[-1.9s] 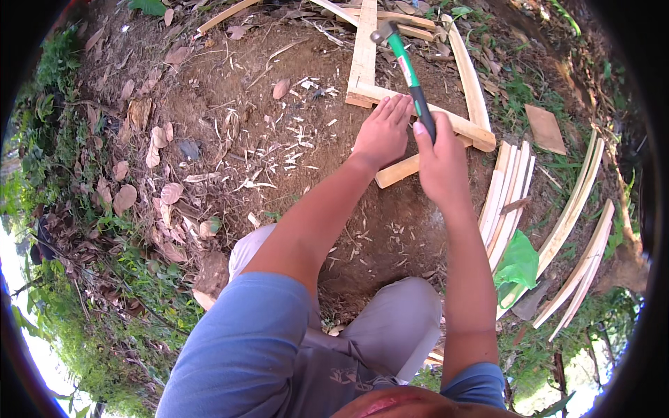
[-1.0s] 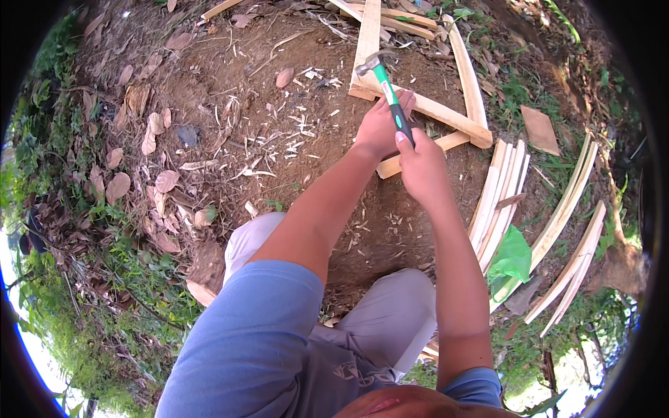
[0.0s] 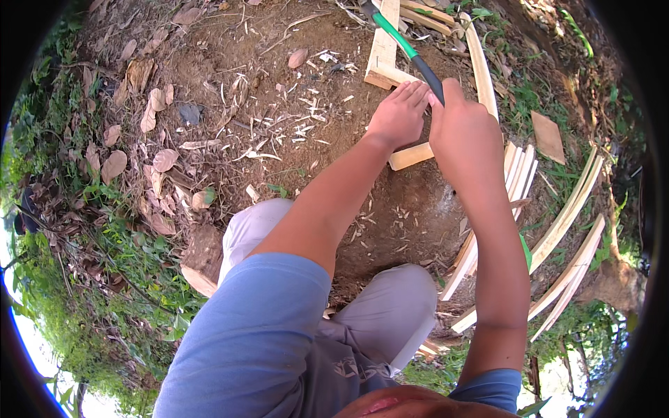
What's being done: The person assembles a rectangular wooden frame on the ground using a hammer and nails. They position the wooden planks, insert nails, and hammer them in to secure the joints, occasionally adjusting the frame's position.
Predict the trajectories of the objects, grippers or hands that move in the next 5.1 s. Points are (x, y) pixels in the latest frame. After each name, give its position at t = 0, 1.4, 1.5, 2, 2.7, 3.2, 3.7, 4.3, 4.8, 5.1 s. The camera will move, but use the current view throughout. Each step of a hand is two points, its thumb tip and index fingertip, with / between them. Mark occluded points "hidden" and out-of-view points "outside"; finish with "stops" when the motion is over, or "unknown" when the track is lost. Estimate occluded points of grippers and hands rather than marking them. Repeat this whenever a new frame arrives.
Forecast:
green and black claw hammer: (408, 49) (423, 98) (410, 95) (444, 50) (437, 52) (442, 49) (416, 79) (419, 80) (437, 67) (439, 68)
U-shaped wooden frame: (436, 96) (442, 101) (442, 100) (458, 106) (458, 107) (452, 102) (445, 101) stops
left hand: (424, 113)/(425, 95) (419, 115)/(432, 92) (419, 116)/(432, 92) (415, 110)/(425, 92) (379, 60)/(379, 59) (380, 62)/(380, 64) stops
right hand: (435, 103)/(448, 104) (409, 140)/(409, 150) (410, 136)/(411, 145) (438, 72)/(436, 80) (435, 74)/(435, 81) (443, 82)/(442, 92) (433, 124)/(436, 103) (428, 125)/(435, 99) (430, 125)/(440, 101) (433, 122)/(445, 98)

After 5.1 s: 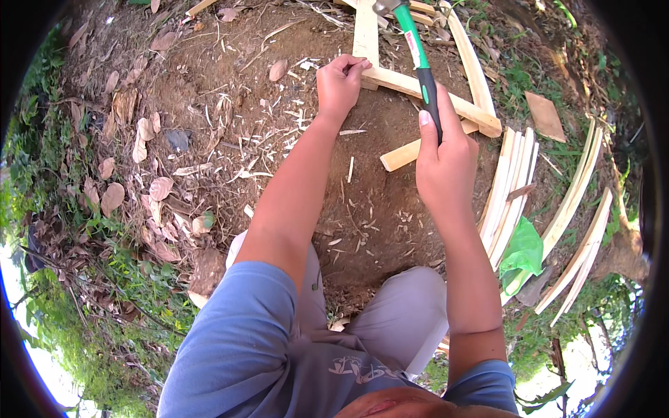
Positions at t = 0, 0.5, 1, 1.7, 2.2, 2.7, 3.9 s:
green and black claw hammer: (420, 59) (458, 67) (435, 85) (410, 76) (411, 66) (452, 48) (459, 53)
left hand: (363, 63)/(364, 62) (360, 65)/(363, 63) (390, 93)/(399, 67) (417, 110)/(424, 87) stops
right hand: (422, 118)/(431, 90) (461, 102)/(465, 88) (438, 117)/(445, 103) (428, 116)/(431, 89) (427, 118)/(434, 86) (442, 114)/(459, 79) (436, 114)/(453, 81)

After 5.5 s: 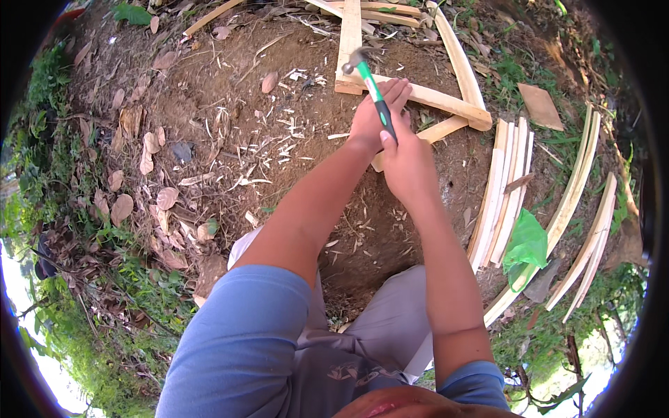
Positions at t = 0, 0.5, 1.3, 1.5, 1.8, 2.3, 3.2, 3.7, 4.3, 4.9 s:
green and black claw hammer: (373, 91) (378, 74) (367, 72) (427, 49) (424, 41) (434, 46) (361, 93) (378, 69) (385, 60) (373, 79)
right hand: (398, 120)/(412, 93) (391, 123)/(401, 93) (382, 119)/(392, 90) (401, 110)/(418, 77) (417, 98)/(437, 62) (411, 106)/(423, 75) (387, 127)/(388, 102) (396, 112)/(401, 83) (399, 113)/(410, 84) (397, 119)/(399, 89)

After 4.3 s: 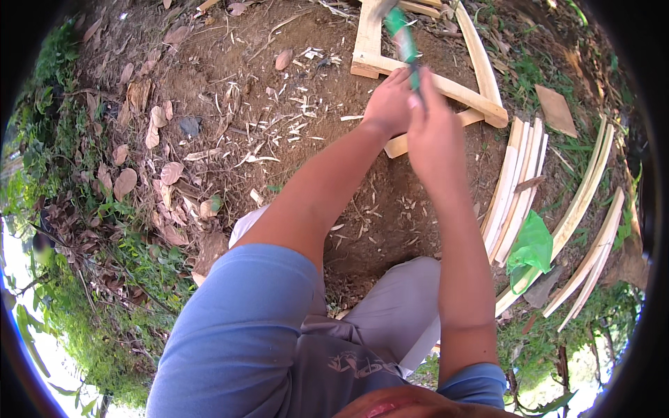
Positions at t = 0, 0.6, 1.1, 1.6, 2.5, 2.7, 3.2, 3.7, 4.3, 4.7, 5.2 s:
green and black claw hammer: (405, 45) (392, 62) (408, 26) (439, 25) (417, 31) (375, 73) (374, 77) (385, 65) (473, 318) (465, 329) (490, 337)
U-shaped wooden frame: (435, 83) (431, 81) (426, 77) (428, 81) (429, 83) (428, 80) (431, 82) (430, 80) (446, 87) (426, 119) (455, 275)
left hand: (421, 102)/(423, 77) (422, 102)/(423, 75) (418, 99)/(422, 77) (421, 99)/(424, 75) (425, 102)/(428, 77) (417, 98)/(421, 76) (422, 100)/(426, 75) (416, 99)/(423, 75) (412, 91)/(413, 67) (418, 119)/(394, 86) (445, 275)/(433, 248)
right hand: (416, 99)/(428, 71) (414, 105)/(417, 76) (424, 74)/(430, 42) (440, 62)/(449, 28) (425, 77)/(428, 43) (402, 105)/(404, 75) (402, 117)/(401, 86) (404, 108)/(410, 73) (453, 346)/(470, 331) (441, 350)/(454, 336) (458, 359)/(465, 345)

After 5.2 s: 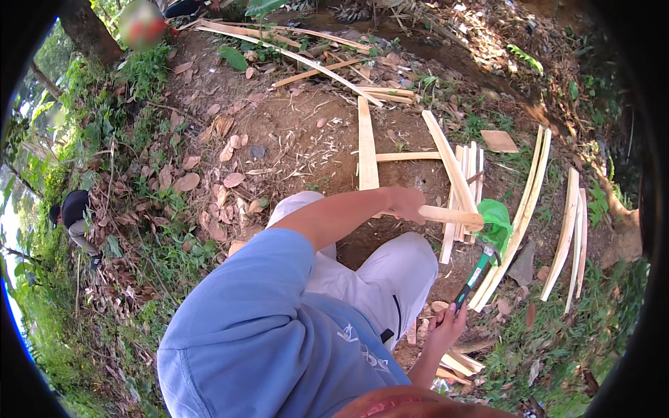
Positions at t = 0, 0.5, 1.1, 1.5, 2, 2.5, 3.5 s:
green and black claw hammer: (476, 276) (485, 314) (473, 295) (469, 312) (462, 310) (462, 285) (419, 166)
U-shaped wooden frame: (422, 211) (406, 58) outside (383, 134) (420, 166) (418, 162) (404, 157)
left hand: (421, 227)/(410, 216) (398, 72)/(378, 79) outside (390, 137)/(372, 140) (414, 186)/(410, 171) (234, 193)/(226, 189) (348, 118)/(335, 109)
right hand: (454, 304)/(457, 295) (459, 332)/(466, 323) (445, 317)/(449, 308) (443, 335)/(450, 326) (440, 330)/(447, 324) (445, 309)/(445, 303) (408, 191)/(416, 184)

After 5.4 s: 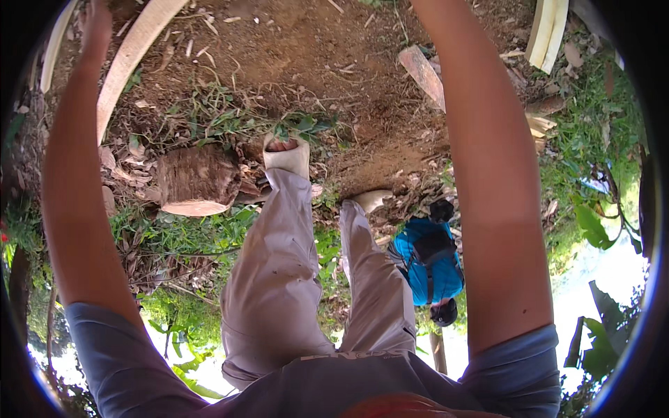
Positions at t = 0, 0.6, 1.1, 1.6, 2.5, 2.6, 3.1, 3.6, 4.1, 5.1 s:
short cut log: (198, 181) (198, 181) (198, 181) (198, 181) (198, 181) (198, 181) (198, 181) (193, 167) (169, 174) (65, 76)
left hand: outside (112, 215)/(115, 222) unknown

